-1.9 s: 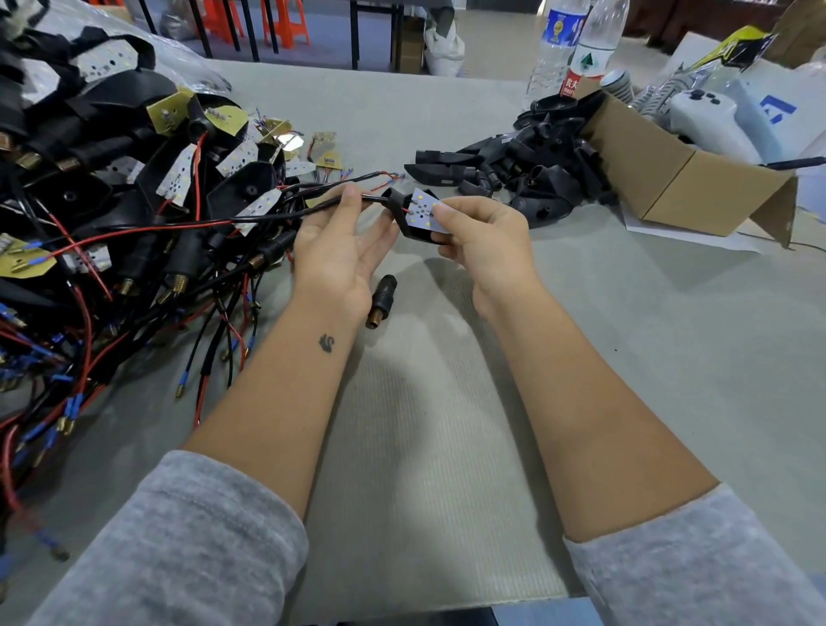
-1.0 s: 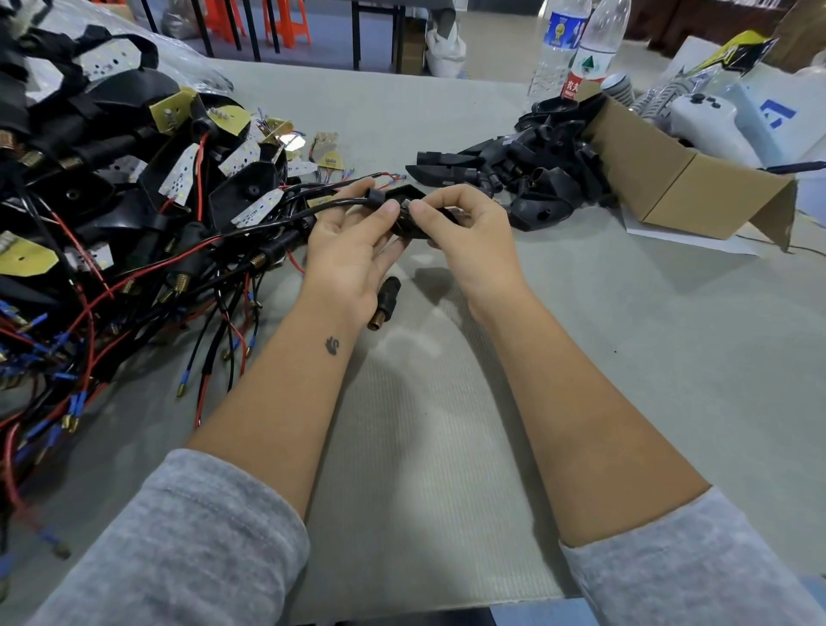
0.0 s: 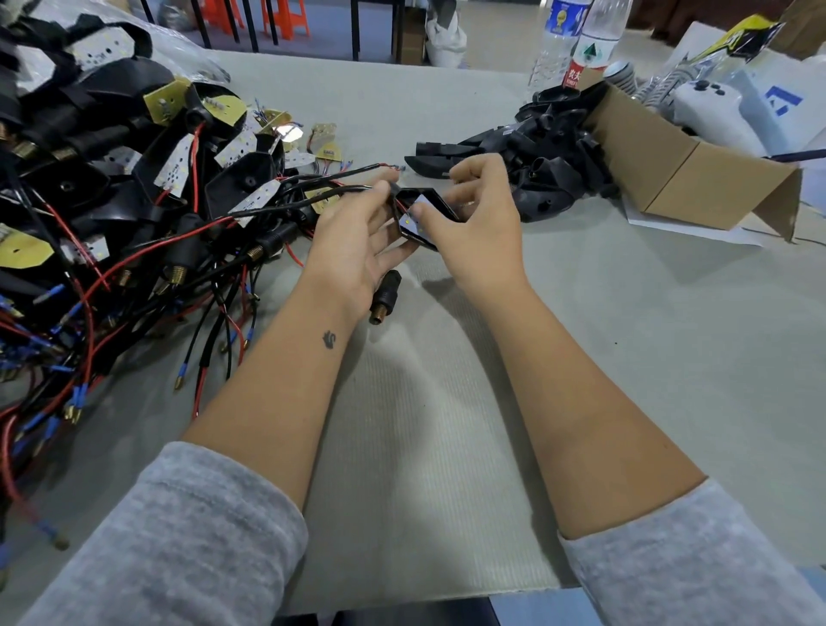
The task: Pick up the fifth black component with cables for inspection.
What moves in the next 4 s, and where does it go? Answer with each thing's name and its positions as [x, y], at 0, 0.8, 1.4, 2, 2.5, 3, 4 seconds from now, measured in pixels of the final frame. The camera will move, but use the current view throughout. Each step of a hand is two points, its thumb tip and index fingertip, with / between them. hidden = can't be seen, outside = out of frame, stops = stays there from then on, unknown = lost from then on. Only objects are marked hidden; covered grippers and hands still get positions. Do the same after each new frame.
black lamp housing with white LED board and cables: [421, 216] [424, 300] [466, 324] [458, 334] [440, 352] [440, 354] [447, 407]
black rubber stem with brass threaded tip: [385, 296] [385, 296] [385, 296] [385, 296] [378, 305] [417, 227] [446, 186]
left hand: [388, 190]/[403, 176] [447, 222]/[440, 263] [323, 173]/[353, 168] [309, 194]/[331, 190] [317, 210]/[326, 192] [346, 189]/[357, 177] [367, 198]/[383, 204]
right hand: [420, 205]/[448, 186] [425, 203]/[408, 216] [414, 237]/[414, 260] [395, 246]/[396, 275] [405, 301]/[384, 292] [420, 246]/[438, 229] [436, 205]/[429, 187]

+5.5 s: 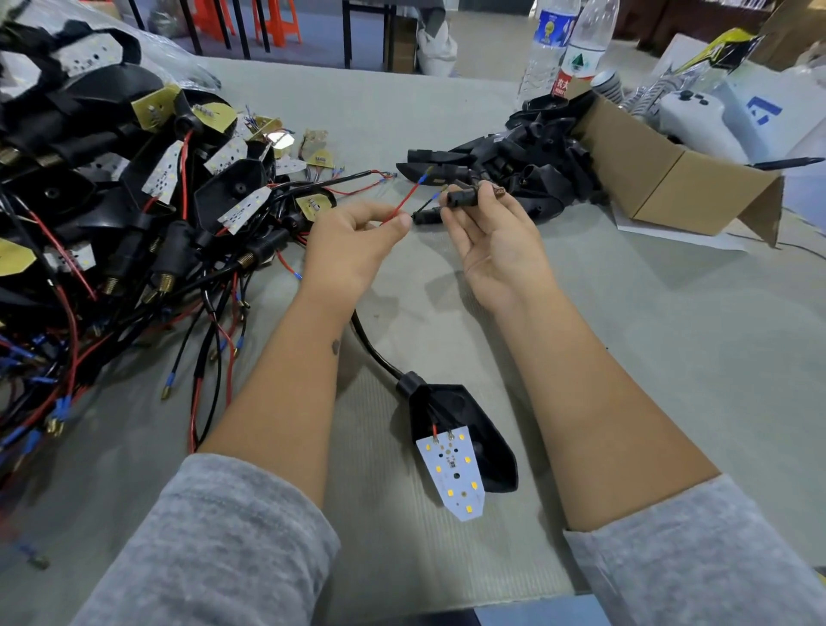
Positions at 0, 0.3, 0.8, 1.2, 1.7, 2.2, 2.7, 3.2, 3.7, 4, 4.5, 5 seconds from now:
black lamp housing with white LED board and cables: [458, 443] [460, 444] [459, 445] [460, 446] [461, 445] [461, 446] [461, 445] [487, 491] stops
black rubber stem with brass threaded tip: [466, 198] [468, 189] [465, 196] [423, 215] [464, 197] [465, 197] [461, 201] [487, 204] [487, 197] [485, 194] [479, 199] [443, 206]
left hand: [411, 214]/[414, 214] [416, 219]/[419, 221] [407, 215]/[407, 221] [404, 213]/[409, 219] [405, 217]/[406, 225] [404, 215]/[404, 231] [400, 218]/[401, 234] [423, 220]/[431, 230] [425, 213]/[427, 219] [427, 209]/[427, 218] [432, 212]/[431, 216] [393, 229]/[397, 222]
right hand: [476, 190]/[474, 189] [481, 180]/[472, 184] [478, 183]/[474, 187] [437, 198]/[436, 198] [475, 181]/[473, 191] [483, 175]/[478, 183] [475, 183]/[474, 184] [495, 181]/[490, 185] [478, 184]/[480, 186] [477, 179]/[476, 182] [467, 186]/[471, 189] [427, 209]/[429, 197]

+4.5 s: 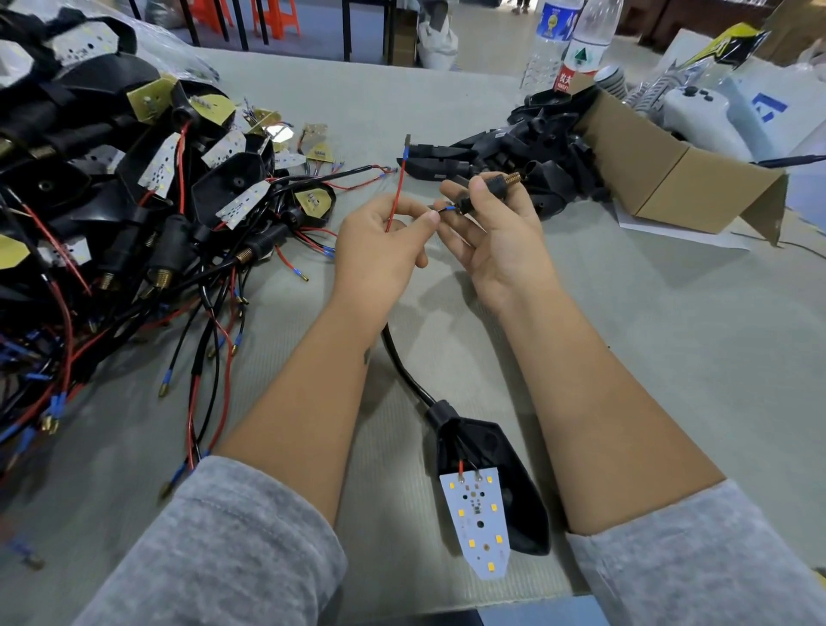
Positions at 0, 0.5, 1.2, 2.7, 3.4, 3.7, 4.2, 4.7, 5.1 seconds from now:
black lamp housing with white LED board and cables: [487, 489] [485, 492] [478, 484] [474, 478] [474, 472] [474, 472] [474, 474] [473, 476] [477, 482]
black rubber stem with brass threaded tip: [481, 195] [445, 202] [453, 204] [469, 208] [475, 205] [474, 207] [463, 209] [456, 208] [456, 206]
left hand: [434, 208]/[433, 212] [394, 225]/[398, 218] [419, 229]/[411, 202] [430, 200]/[442, 215] [438, 225]/[436, 250] [435, 215]/[437, 232] [431, 215]/[433, 232] [426, 207]/[426, 229] [427, 204]/[432, 229]
right hand: [469, 181]/[474, 184] [429, 205]/[430, 193] [437, 206]/[436, 189] [497, 192]/[470, 192] [498, 185]/[474, 184] [496, 184]/[471, 187] [486, 183]/[460, 189] [482, 181]/[457, 189] [475, 177]/[450, 182]

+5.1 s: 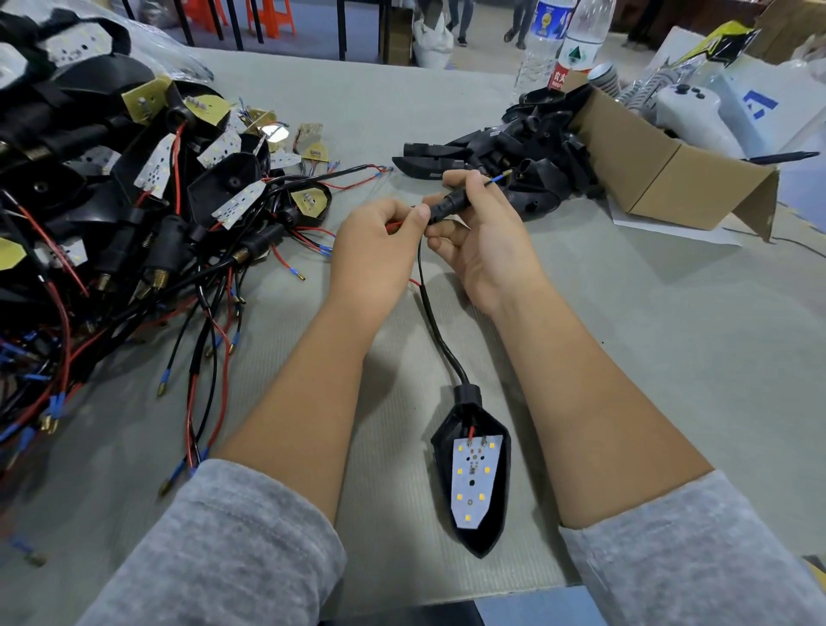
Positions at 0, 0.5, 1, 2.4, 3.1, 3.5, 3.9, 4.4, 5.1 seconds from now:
black lamp housing with white LED board and cables: [474, 476] [472, 477] [465, 465] [449, 429] [439, 405] [432, 405] [430, 395] [410, 392] [383, 378]
black rubber stem with brass threaded tip: [450, 204] [443, 206] [444, 204] [474, 196] [466, 199] [457, 205] [459, 206] [459, 204] [448, 203]
left hand: [421, 202]/[427, 227] [408, 192]/[414, 223] [419, 208]/[428, 225] [420, 222]/[434, 225] [430, 224]/[440, 229] [434, 223]/[442, 234] [432, 229]/[439, 233] [432, 227]/[430, 232] [419, 206]/[419, 217]
right hand: [469, 175]/[444, 181] [459, 174]/[438, 184] [434, 192]/[436, 190] [469, 176]/[470, 185] [460, 180]/[458, 185] [443, 186]/[445, 198] [446, 189]/[448, 196] [446, 188]/[452, 196] [435, 190]/[439, 203]

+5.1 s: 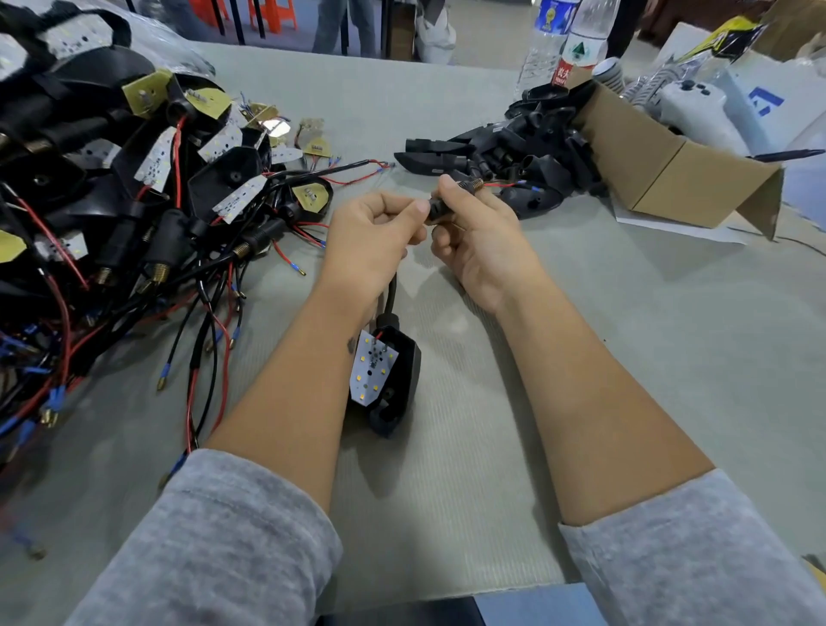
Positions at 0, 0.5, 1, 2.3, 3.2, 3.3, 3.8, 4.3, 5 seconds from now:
black lamp housing with white LED board and cables: [385, 374] [384, 355] [386, 359] [395, 309] [397, 287] [401, 282] [407, 236] [410, 227] [416, 207]
black rubber stem with brass threaded tip: [450, 199] [464, 197] [458, 200] [463, 198] [455, 197] [458, 198] [471, 195] [481, 187] [495, 184]
left hand: [421, 202]/[422, 213] [421, 218]/[416, 199] [436, 221]/[420, 205] [436, 241]/[451, 252] [429, 224]/[442, 242] [429, 216]/[439, 234] [409, 201]/[425, 207] [404, 194]/[415, 197] [394, 187]/[397, 208]
right hand: [438, 186]/[441, 199] [458, 174]/[456, 190] [437, 181]/[441, 202] [440, 180]/[448, 208] [434, 185]/[434, 211] [444, 179]/[439, 203] [456, 178]/[457, 202] [463, 172]/[456, 191] [480, 166]/[472, 178]

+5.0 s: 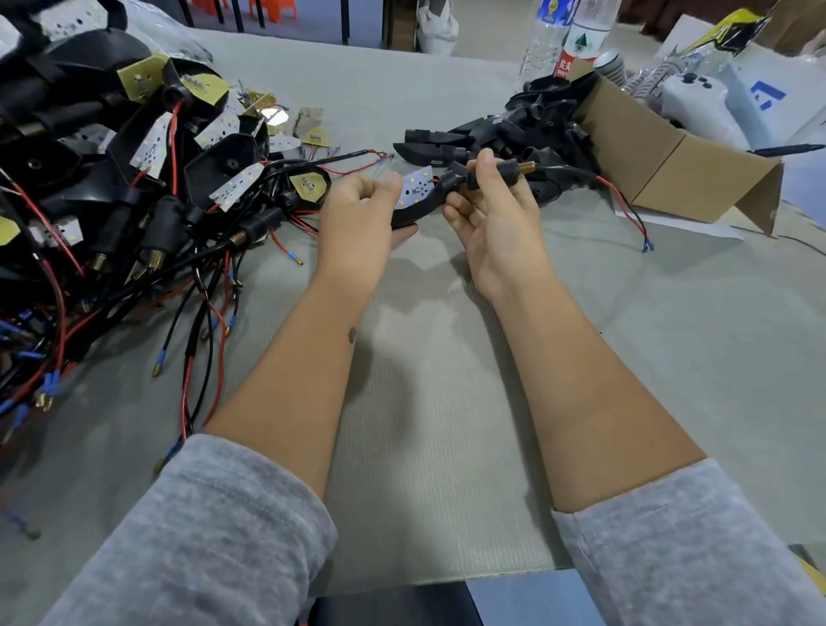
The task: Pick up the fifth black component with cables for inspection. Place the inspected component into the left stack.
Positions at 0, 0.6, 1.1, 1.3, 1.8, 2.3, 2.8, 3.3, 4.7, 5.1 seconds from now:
black lamp housing with white LED board and cables: [413, 196] [412, 196] [429, 200] [427, 193] [428, 197] [412, 195] [401, 191] [379, 178] outside [56, 35]
black rubber stem with brass threaded tip: [493, 174] [488, 178] [506, 170] [502, 174] [497, 177] [481, 178] [474, 181] [461, 176] [50, 61] hidden
left hand: [391, 177]/[394, 197] [393, 180]/[398, 206] [407, 193]/[406, 222] [410, 182]/[400, 209] [416, 179]/[387, 176] [403, 176]/[404, 171] [388, 168]/[386, 165] [356, 143]/[367, 170] [44, 35]/[64, 22] outside/[30, 16]
right hand: [478, 156]/[470, 168] [434, 196]/[466, 153] [454, 195]/[477, 148] [443, 192]/[466, 153] [433, 200]/[455, 166] [517, 167]/[466, 173] [501, 172]/[507, 185] [494, 177]/[487, 187] [101, 161]/[57, 118] [24, 169]/outside

